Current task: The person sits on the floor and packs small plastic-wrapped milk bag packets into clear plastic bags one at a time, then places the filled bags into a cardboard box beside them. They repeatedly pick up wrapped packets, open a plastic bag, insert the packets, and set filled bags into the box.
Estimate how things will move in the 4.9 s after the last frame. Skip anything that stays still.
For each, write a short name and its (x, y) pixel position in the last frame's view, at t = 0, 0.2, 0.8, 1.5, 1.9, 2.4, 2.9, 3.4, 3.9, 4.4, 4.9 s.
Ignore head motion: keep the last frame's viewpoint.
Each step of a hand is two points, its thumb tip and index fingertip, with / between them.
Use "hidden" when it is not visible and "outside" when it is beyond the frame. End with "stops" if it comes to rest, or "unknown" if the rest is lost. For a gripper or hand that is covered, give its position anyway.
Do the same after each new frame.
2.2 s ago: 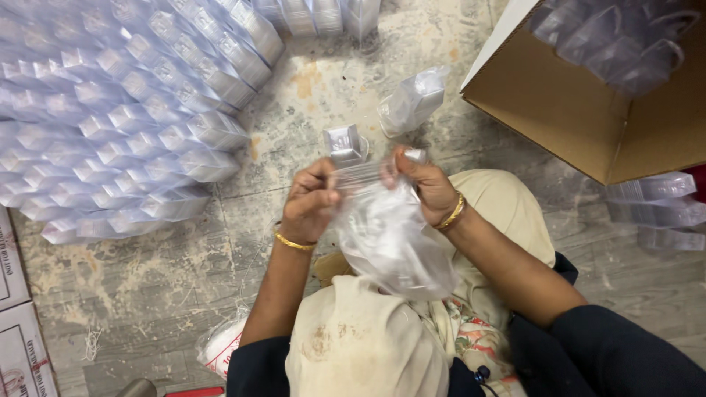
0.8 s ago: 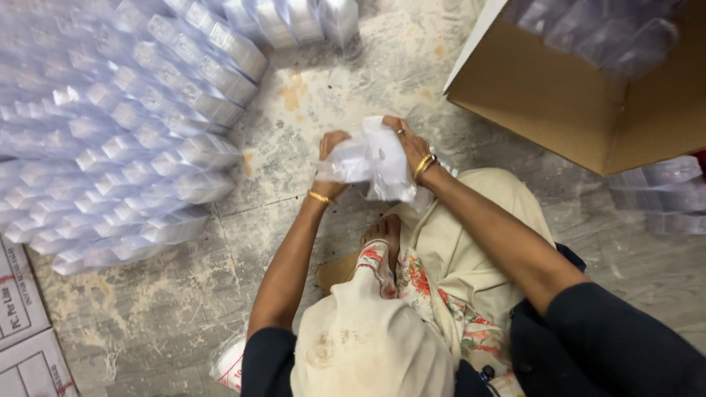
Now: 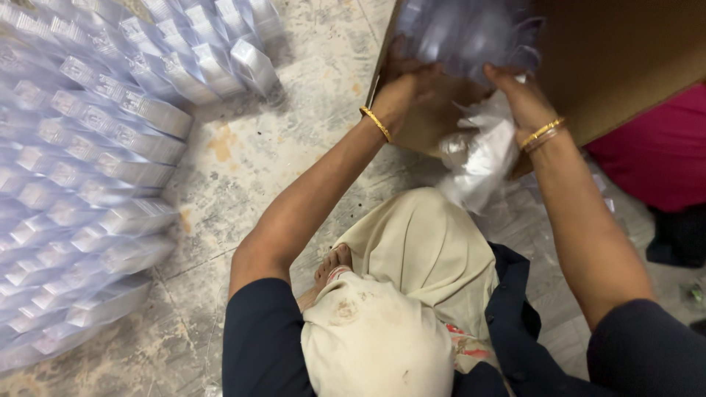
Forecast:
bunch of clear plastic bags: (481, 149) (472, 148) (410, 199) (352, 231) (337, 241) (333, 238) (332, 244) (334, 242) (341, 242) (329, 255) (334, 206)
stack of clear plastic packets: (256, 68) (256, 68) (241, 48) (245, 204) stops
left hand: (438, 66)/(412, 35) (438, 108)/(436, 86) (263, 56)/(259, 44) (335, 195)/(322, 179) (305, 197)/(302, 199) (287, 195)/(292, 206) (300, 205)/(292, 193) (275, 217)/(285, 217) (320, 199)/(313, 195) (287, 206)/(292, 206) (272, 162)/(257, 157)
right hand: (486, 70)/(489, 69) (469, 74)/(477, 66) (418, 160)/(417, 152) (337, 185)/(348, 179) (333, 194)/(340, 181) (332, 184)/(339, 175) (327, 185)/(347, 172) (341, 164)/(335, 173) (339, 185)/(341, 175) (334, 187)/(328, 195) (294, 149)/(306, 140)

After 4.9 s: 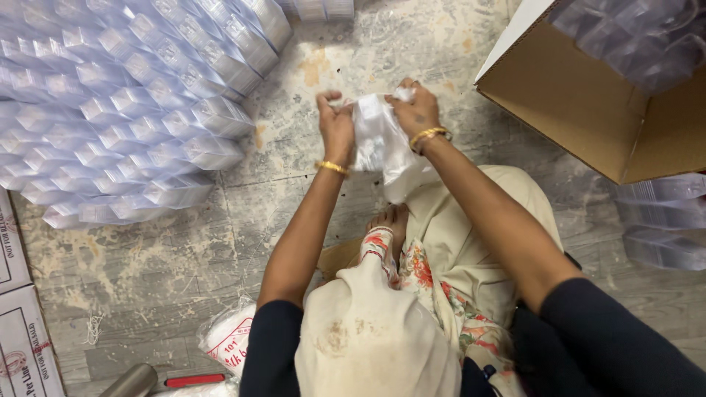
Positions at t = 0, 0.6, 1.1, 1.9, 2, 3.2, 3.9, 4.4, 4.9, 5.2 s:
bunch of clear plastic bags: (404, 163) (411, 159) (412, 178) (414, 181) (404, 192) (424, 174) (437, 193) (431, 188) (395, 201) (401, 208)
stack of clear plastic packets: (368, 116) (368, 116) (368, 116) (368, 116) (373, 115) (403, 110) (414, 104) stops
stack of clear plastic packets: (224, 117) (225, 117) (296, 130) (370, 115) (370, 115) (412, 85) (428, 72) stops
stack of clear plastic packets: (340, 9) (340, 9) (340, 9) (340, 9) (340, 9) (340, 9) (349, 76) (353, 112) (342, 138) (342, 138)
left hand: (355, 101)/(342, 92) (230, 104)/(199, 91) (321, 135)/(280, 110) (375, 138)/(336, 95) (409, 155)/(388, 128) (388, 88)/(391, 93) unknown
right hand: (383, 92)/(396, 86) (423, 108)/(431, 105) (419, 126)/(433, 119) (433, 111)/(436, 128) (419, 125)/(421, 137) (439, 127)/(455, 97) (450, 153)/(453, 145) (432, 145)/(443, 138) (404, 144)/(400, 158) (407, 132)/(400, 147)

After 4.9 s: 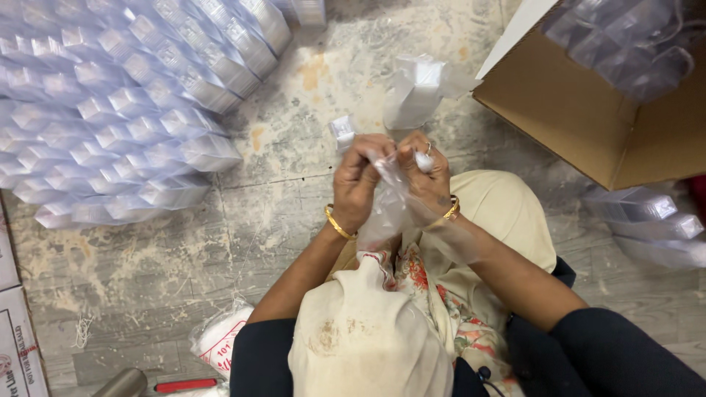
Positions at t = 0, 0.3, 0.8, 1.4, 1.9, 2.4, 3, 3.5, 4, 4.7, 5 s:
bunch of clear plastic bags: (392, 204) (397, 211) (402, 192) (377, 194) (382, 197) (380, 195) (383, 207) (380, 186) (419, 174) (440, 213) (550, 225)
stack of clear plastic packets: (409, 110) (409, 110) (409, 110) (409, 110) (409, 110) (409, 110) (409, 110) (409, 110) (415, 108) (504, 149) (635, 139)
stack of clear plastic packets: (425, 79) (425, 79) (425, 79) (425, 79) (425, 79) (425, 79) (425, 79) (425, 79) (425, 77) (528, 134) outside
stack of clear plastic packets: (343, 132) (343, 132) (343, 132) (343, 132) (343, 132) (343, 132) (343, 132) (343, 132) (343, 142) (434, 156) (598, 113)
stack of clear plastic packets: (210, 93) (210, 93) (210, 93) (213, 91) (300, 141) (342, 128) (340, 126) (340, 126) (342, 125) (442, 154) (695, 44)
left hand: (386, 164)/(383, 162) (348, 173)/(340, 166) (330, 123)/(319, 115) (207, 83)/(193, 59) (323, 147)/(286, 118) (358, 149)/(326, 110) (375, 178)/(369, 180) (323, 122)/(314, 109) (365, 150)/(355, 128) (430, 172)/(436, 137) (586, 137)/(602, 72)
right hand: (401, 148)/(397, 162) (403, 136)/(397, 151) (361, 129)/(368, 115) (387, 145)/(396, 137) (392, 141)/(395, 139) (393, 135)/(394, 135) (393, 141)/(383, 151) (361, 112)/(366, 117) (385, 122)/(413, 90) (449, 169)/(468, 141) (597, 151)/(581, 141)

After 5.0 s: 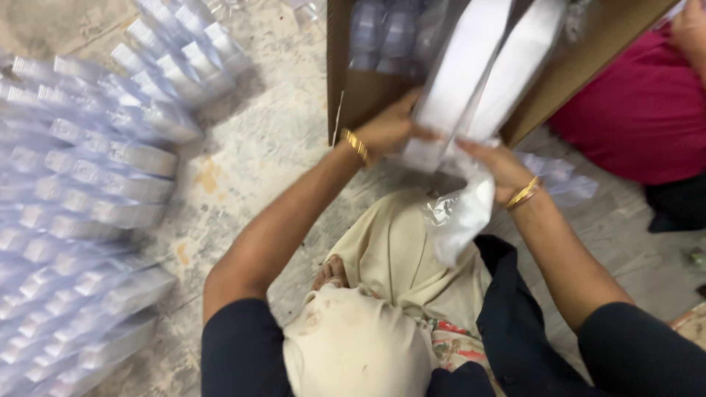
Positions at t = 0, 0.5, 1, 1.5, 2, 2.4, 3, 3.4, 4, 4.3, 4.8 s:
bunch of clear plastic bags: (463, 215) (436, 159) (428, 130) (436, 113) (428, 111) (367, 193) (331, 218) (301, 252) (313, 277) (322, 239) (308, 258)
stack of clear plastic packets: (483, 121) (476, 86) (478, 80) (494, 50) (493, 37) hidden hidden hidden hidden hidden hidden
stack of clear plastic packets: (527, 46) (482, 63) (488, 63) (497, 37) (498, 25) hidden hidden hidden hidden hidden hidden
stack of clear plastic packets: (437, 119) (440, 66) (440, 66) hidden hidden hidden hidden hidden hidden hidden hidden
stack of clear plastic packets: (474, 42) (453, 44) (453, 44) hidden hidden hidden hidden hidden hidden hidden hidden
stack of clear plastic packets: (171, 119) (171, 119) (171, 119) (171, 119) (171, 119) (175, 124) (245, 199) (208, 239) stops
left hand: (438, 141)/(432, 82) (442, 112)/(439, 93) (402, 133)/(406, 113) (408, 135)/(414, 122) (288, 119)/(287, 110) (176, 123)/(155, 95) (267, 197)/(247, 177) (278, 222)/(274, 225) (308, 251)/(301, 248) (282, 243)/(266, 231) (275, 235)/(277, 237)
right hand: (463, 142)/(453, 135) (476, 99)/(466, 96) (489, 81)/(470, 68) (516, 34)/(490, 23) (484, 69)/(485, 51) (390, 146)/(389, 142) (334, 180)/(341, 172) (297, 210)/(302, 203) (301, 198)/(301, 204) (318, 165)/(319, 183) (301, 191)/(303, 211)

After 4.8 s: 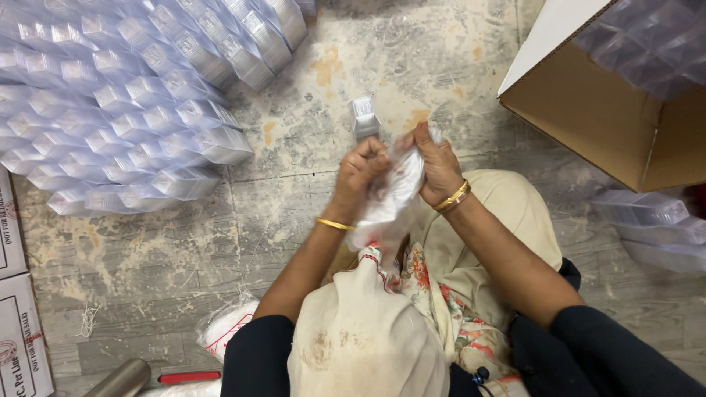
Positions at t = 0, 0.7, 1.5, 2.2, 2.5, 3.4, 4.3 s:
bunch of clear plastic bags: (395, 193) (402, 174) (410, 178) (413, 185) (403, 197) (403, 181) (426, 182)
stack of clear plastic packets: (365, 118) (365, 118) (365, 118) (365, 118) (365, 118) (374, 129) (410, 94)
stack of clear plastic packets: hidden hidden (309, 118) (361, 105) (361, 105) (374, 110) (425, 58)
left hand: (379, 155)/(378, 159) (329, 96)/(301, 82) (329, 128)/(296, 95) (372, 138)/(338, 81) (412, 161)/(402, 152) (356, 99)/(360, 103) (301, 82)/(273, 50)
right hand: (421, 125)/(410, 146) (384, 116)/(395, 87) (421, 123)/(433, 117) (434, 117)/(427, 127) (415, 137)/(405, 142) (398, 121)/(409, 99) (431, 139)/(439, 131)

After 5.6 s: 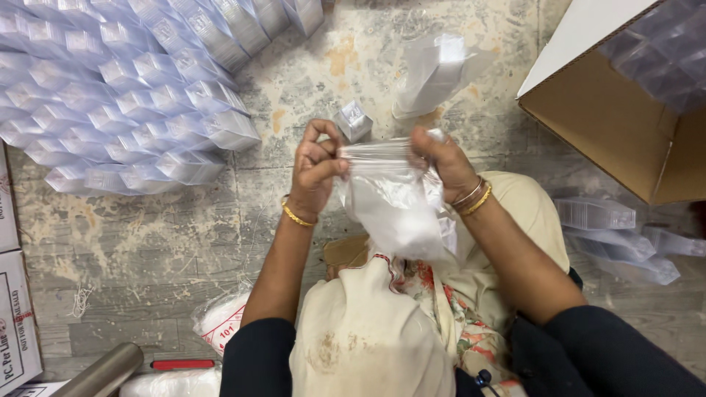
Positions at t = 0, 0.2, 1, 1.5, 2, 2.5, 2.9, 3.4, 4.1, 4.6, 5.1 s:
bunch of clear plastic bags: (403, 210) (388, 178) (397, 179) (406, 197) (408, 192) (410, 199) (397, 205) (387, 150) (445, 154) (449, 160) (465, 152)
stack of clear plastic packets: (428, 90) (428, 90) (428, 90) (428, 90) (428, 90) (428, 90) (428, 90) (428, 90) (436, 84) (419, 124) (424, 135)
stack of clear plastic packets: (448, 53) (448, 53) (448, 53) (448, 53) (448, 53) (448, 53) (448, 53) (448, 53) (446, 52) (417, 109) (423, 116)
stack of clear plastic packets: (353, 120) (353, 120) (353, 120) (353, 120) (353, 120) (353, 120) (353, 120) (353, 120) (360, 114) (372, 142) (384, 148)
stack of clear plastic packets: (232, 130) (232, 130) (242, 129) (293, 130) (350, 112) (350, 112) (350, 112) (350, 112) (354, 90) (364, 135) (370, 141)
left hand: (353, 154)/(343, 137) (335, 110)/(321, 101) (260, 122)/(217, 103) (323, 135)/(287, 112) (370, 144)/(327, 98) (397, 163)/(385, 148) (372, 167)/(371, 156) (287, 138)/(297, 96) (376, 127)/(368, 95) (394, 114)/(386, 107) (396, 132)/(388, 114)
right hand: (410, 130)/(413, 146) (372, 103)/(380, 102) (407, 120)/(406, 118) (415, 133)/(422, 127) (425, 129)/(424, 130) (421, 128)/(407, 139) (415, 138)/(401, 151) (369, 96)/(373, 104) (399, 107)/(407, 78) (412, 125)/(420, 79) (412, 127)/(417, 85)

